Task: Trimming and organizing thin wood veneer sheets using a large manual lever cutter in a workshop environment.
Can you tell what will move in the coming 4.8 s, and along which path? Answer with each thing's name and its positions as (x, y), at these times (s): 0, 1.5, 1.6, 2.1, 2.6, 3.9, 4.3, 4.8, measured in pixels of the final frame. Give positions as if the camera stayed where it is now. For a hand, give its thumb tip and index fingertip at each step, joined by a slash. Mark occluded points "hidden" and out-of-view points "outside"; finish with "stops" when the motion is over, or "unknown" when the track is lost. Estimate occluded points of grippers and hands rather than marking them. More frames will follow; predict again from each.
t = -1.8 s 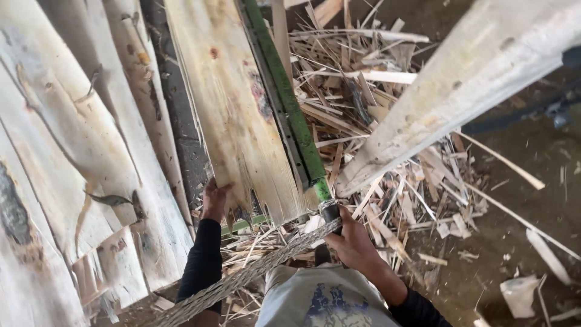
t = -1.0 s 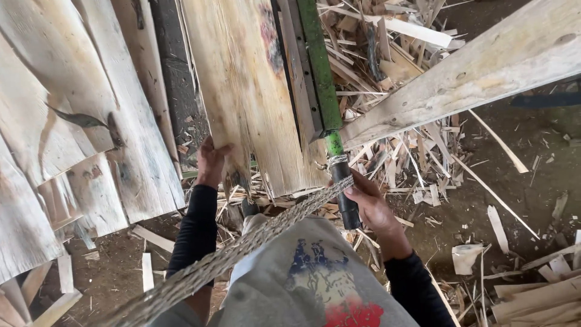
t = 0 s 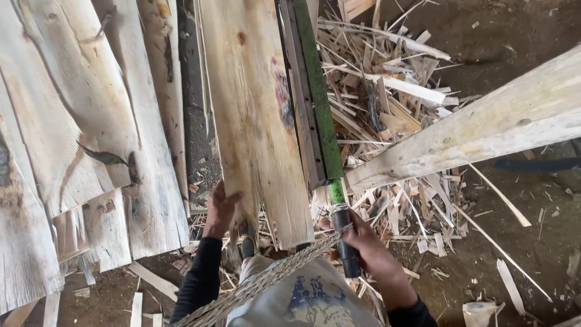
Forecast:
green cutter lever with black handle: (320, 114) (317, 96) (317, 95) (322, 99) (312, 107) (314, 110) (317, 100) (318, 102)
stack of knotted veneer sheets: (256, 114) (249, 102) (249, 100) (264, 96) (269, 120) (262, 90) (264, 69) (261, 71)
left hand: (241, 192)/(238, 179) (245, 218)/(244, 208) (245, 215)/(245, 209) (265, 207)/(260, 198) (263, 207)/(256, 199) (258, 166)/(256, 156) (259, 156)/(256, 147) (261, 159)/(255, 152)
right hand: (347, 221)/(334, 211) (329, 245)/(343, 198) (331, 245)/(345, 197) (334, 244)/(348, 197) (327, 238)/(334, 205) (330, 230)/(341, 197) (327, 224)/(349, 194) (331, 225)/(350, 195)

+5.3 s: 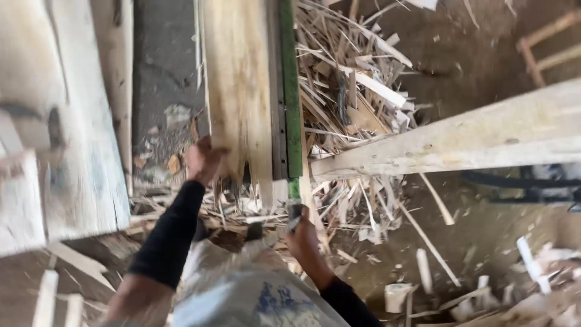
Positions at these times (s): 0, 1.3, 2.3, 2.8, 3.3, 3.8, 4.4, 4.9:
green cutter lever with black handle: (290, 109) (305, 73) (307, 71) (323, 75) (316, 76) (314, 81) (302, 95) (302, 92)
stack of knotted veneer sheets: (239, 82) (250, 97) (237, 59) (241, 58) (246, 64) (246, 68) (260, 89) (257, 74)
left hand: (225, 149)/(221, 140) (229, 207)/(229, 193) (226, 193)/(227, 186) (229, 197)/(231, 182) (243, 196)/(244, 195) (242, 199)/(241, 191) (247, 197)/(246, 189) (252, 162)/(250, 150)
right hand: (289, 226)/(301, 204) (296, 222)/(299, 205) (288, 227)/(301, 191) (298, 228)/(310, 195) (298, 234)/(313, 196) (296, 235)/(311, 198) (292, 229)/(304, 204) (301, 237)/(310, 207)

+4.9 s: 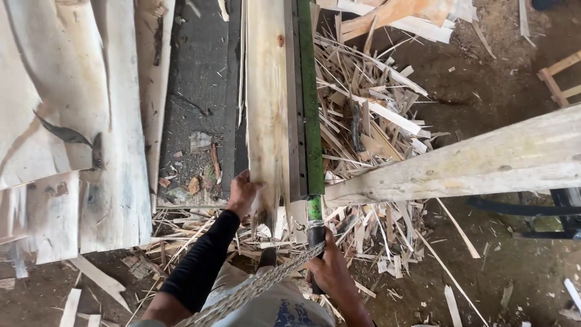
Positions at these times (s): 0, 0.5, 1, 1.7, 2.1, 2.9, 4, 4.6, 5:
green cutter lever with black handle: (310, 118) (312, 122) (314, 114) (302, 132) (307, 112) (312, 110) (315, 105) (309, 106) (311, 109)
stack of knotted veneer sheets: (269, 100) (274, 96) (261, 84) (266, 109) (260, 103) (247, 90) (266, 122) (277, 129) (277, 128)
left hand: (263, 183)/(261, 171) (267, 176)/(264, 166) (261, 173)/(246, 163) (269, 181)/(253, 173) (260, 186)/(247, 178) (250, 190)/(241, 171) (258, 215)/(252, 201) (274, 219)/(273, 210) (277, 214)/(272, 202)
right hand: (309, 259)/(318, 228) (302, 251)/(315, 227) (301, 247)/(321, 221) (299, 246)/(306, 235) (315, 251)/(324, 225) (308, 254)/(319, 238) (317, 255)/(322, 235) (310, 250)/(311, 236) (314, 252)/(315, 240)

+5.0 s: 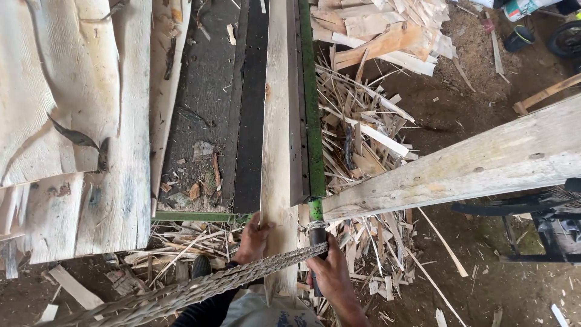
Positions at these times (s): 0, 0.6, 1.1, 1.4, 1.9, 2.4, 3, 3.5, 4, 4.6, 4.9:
green cutter lever with black handle: (311, 123) (311, 125) (312, 128) (314, 130) (314, 133) (311, 135) (313, 134) (311, 134) (308, 138) stops
right hand: (308, 259)/(310, 247) (308, 258)/(313, 239) (306, 255)/(317, 239) (308, 252)/(319, 235) (309, 255)/(320, 240) (309, 256)/(317, 243) (309, 255)/(319, 238) (307, 255)/(318, 239) (301, 256)/(312, 242) (307, 261)/(317, 240) (305, 257)/(317, 242)

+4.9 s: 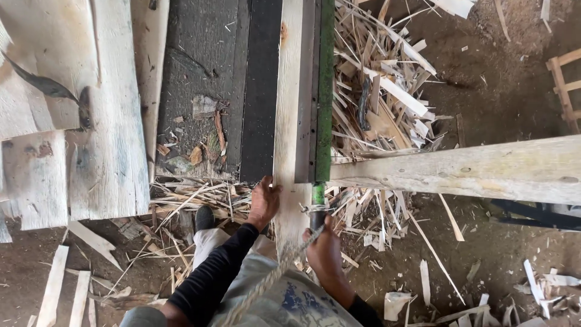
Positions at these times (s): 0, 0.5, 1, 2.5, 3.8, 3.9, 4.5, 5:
stack of knotted veneer sheets: (287, 100) (288, 104) (286, 106) (243, 78) (257, 74) stops
bunch of long veneer strips: hidden hidden hidden (301, 111) (297, 109) (295, 110) (297, 89) (306, 68)
left hand: (279, 188)/(273, 186) (280, 188)/(272, 179) (278, 183)/(272, 176) (206, 189)/(201, 187) (277, 146)/(264, 124) (278, 146)/(265, 124) stops
right hand: (307, 232)/(321, 218) (312, 233)/(324, 217) (309, 237)/(319, 215) (297, 192)/(311, 189) (296, 166)/(308, 168) (296, 167)/(302, 170) (296, 154)/(302, 157) (302, 149)/(304, 152)

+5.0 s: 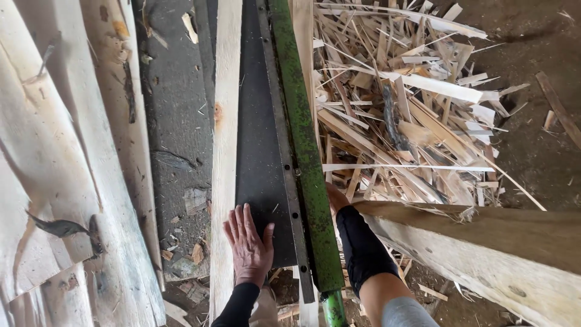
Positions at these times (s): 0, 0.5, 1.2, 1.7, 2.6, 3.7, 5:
bunch of long veneer strips: (307, 82) (324, 90) (346, 132) (136, 158) stops
left hand: (270, 224)/(245, 204) (267, 223)/(242, 205) (269, 234)/(244, 215) (263, 241)/(249, 221) (268, 232)/(250, 215) (274, 228)/(249, 213) (265, 324)/(250, 315)
right hand: (323, 184)/(327, 187) (327, 182)/(330, 181) (301, 113)/(307, 55) unknown

